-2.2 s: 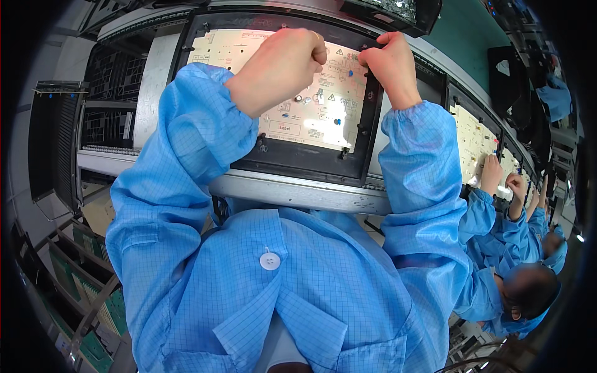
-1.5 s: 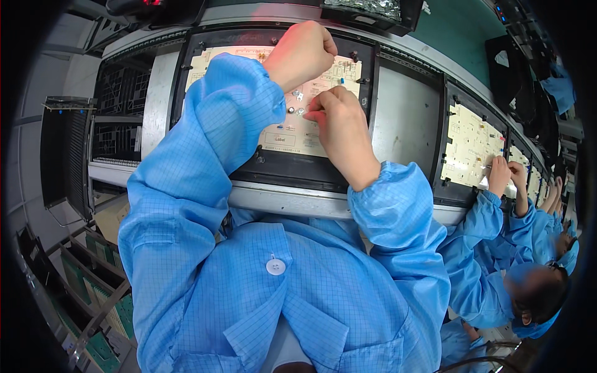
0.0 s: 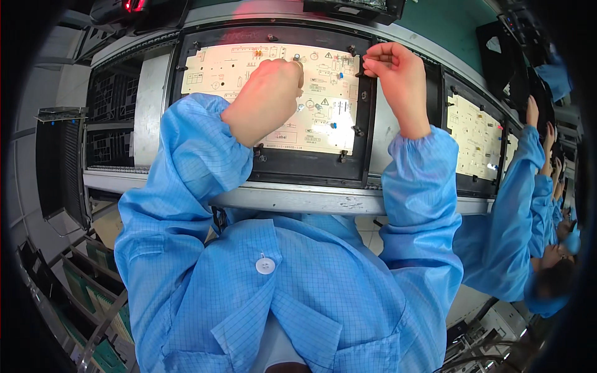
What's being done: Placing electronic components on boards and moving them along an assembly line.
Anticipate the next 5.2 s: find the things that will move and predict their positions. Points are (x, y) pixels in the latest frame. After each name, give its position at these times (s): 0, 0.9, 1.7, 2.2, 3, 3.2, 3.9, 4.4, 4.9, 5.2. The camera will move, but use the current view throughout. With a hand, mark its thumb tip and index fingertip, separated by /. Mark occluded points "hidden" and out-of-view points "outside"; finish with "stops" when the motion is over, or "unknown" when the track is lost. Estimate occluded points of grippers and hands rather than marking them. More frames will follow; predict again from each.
left hand: (295, 89)/(293, 85) (291, 81)/(296, 78) (292, 89)/(299, 82) (334, 102)/(335, 101) (313, 86)/(321, 75) (300, 86)/(304, 78) (291, 84)/(295, 78) (289, 92)/(291, 86) (319, 89)/(322, 84) (346, 100)/(348, 100)
right hand: (371, 61)/(369, 52) (364, 57)/(376, 47) (327, 108)/(329, 103) (395, 103)/(393, 98) (359, 104)/(360, 101) (357, 103)/(360, 98) (361, 105)/(367, 98) (364, 102)/(368, 94) (362, 101)/(363, 97) (402, 109)/(404, 109)

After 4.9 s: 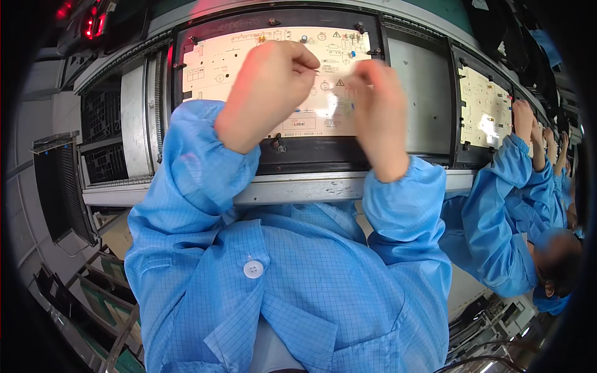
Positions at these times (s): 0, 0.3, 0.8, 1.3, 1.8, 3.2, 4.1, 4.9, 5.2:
black board carrier tray: hidden hidden hidden hidden hidden (211, 272) (243, 85) (250, 100) (250, 100)
cream circuit board with green underside: hidden hidden hidden hidden hidden (44, 150) (44, 150) (35, 151) (29, 200)
left hand: (308, 72)/(312, 66) (342, 81)/(344, 80) (347, 82)/(348, 81) (353, 85)/(354, 71) (162, 133)/(163, 110) (217, 330)/(225, 326) (121, 121)/(123, 124) (51, 134)/(40, 151) (46, 211)/(44, 205)
right hand: (360, 79)/(360, 75) (406, 84)/(408, 84) (402, 85)/(403, 84) (380, 85)/(380, 75) (380, 85)/(380, 71) (198, 276)/(189, 269) (331, 126)/(341, 98) (327, 119)/(325, 53) (137, 203)/(63, 180)

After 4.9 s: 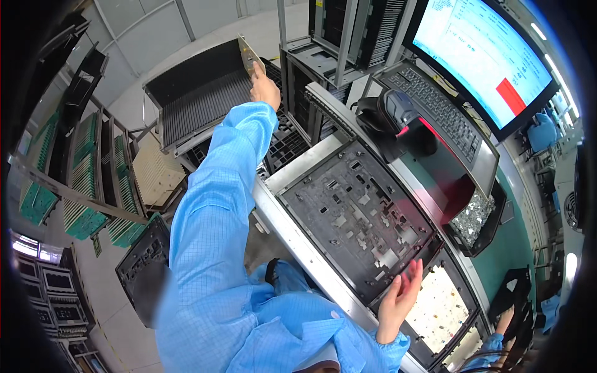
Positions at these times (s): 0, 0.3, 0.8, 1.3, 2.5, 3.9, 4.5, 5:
cream circuit board with green underside: (252, 60) (260, 95) (385, 196) (371, 219) (367, 225) stops
left hand: (270, 78)/(251, 65) (262, 125)/(257, 115) (331, 127)/(334, 104) (342, 158)/(352, 145) (333, 243)/(338, 241) (304, 195)/(313, 197) (308, 191)/(316, 190) (346, 168)/(348, 159)
right hand: (399, 278)/(420, 258) (333, 232)/(350, 190) (392, 255)/(399, 237) (416, 250)/(432, 230) (421, 251)/(429, 245) (404, 280)/(397, 276) (370, 287)/(376, 283) (383, 277)/(392, 274)

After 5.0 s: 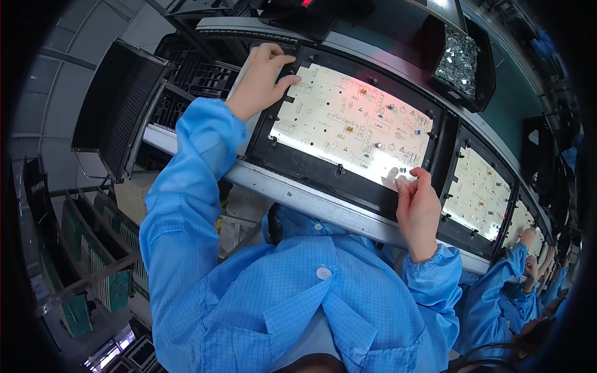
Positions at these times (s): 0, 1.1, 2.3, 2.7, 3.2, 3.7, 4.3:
bunch of small silver metal components: hidden (447, 68) (392, 138) stops
left hand: (293, 77)/(290, 67) (361, 81)/(358, 69) (235, 133)/(234, 133) (233, 136)/(233, 135) (234, 135)/(233, 136) (233, 134)/(231, 135) (231, 132)/(229, 131)
right hand: (404, 181)/(413, 174) (445, 65)/(447, 62) (435, 67)/(436, 63) (445, 62)/(442, 55) (445, 63)/(442, 57) (410, 135)/(404, 129) (410, 139)/(406, 130)

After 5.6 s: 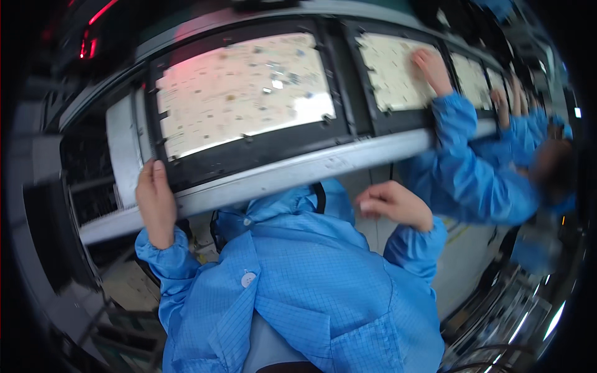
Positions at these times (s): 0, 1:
left hand: (155, 163)/(153, 157) (151, 178)/(148, 174)
right hand: (361, 207)/(358, 206) (382, 106)/(387, 95)

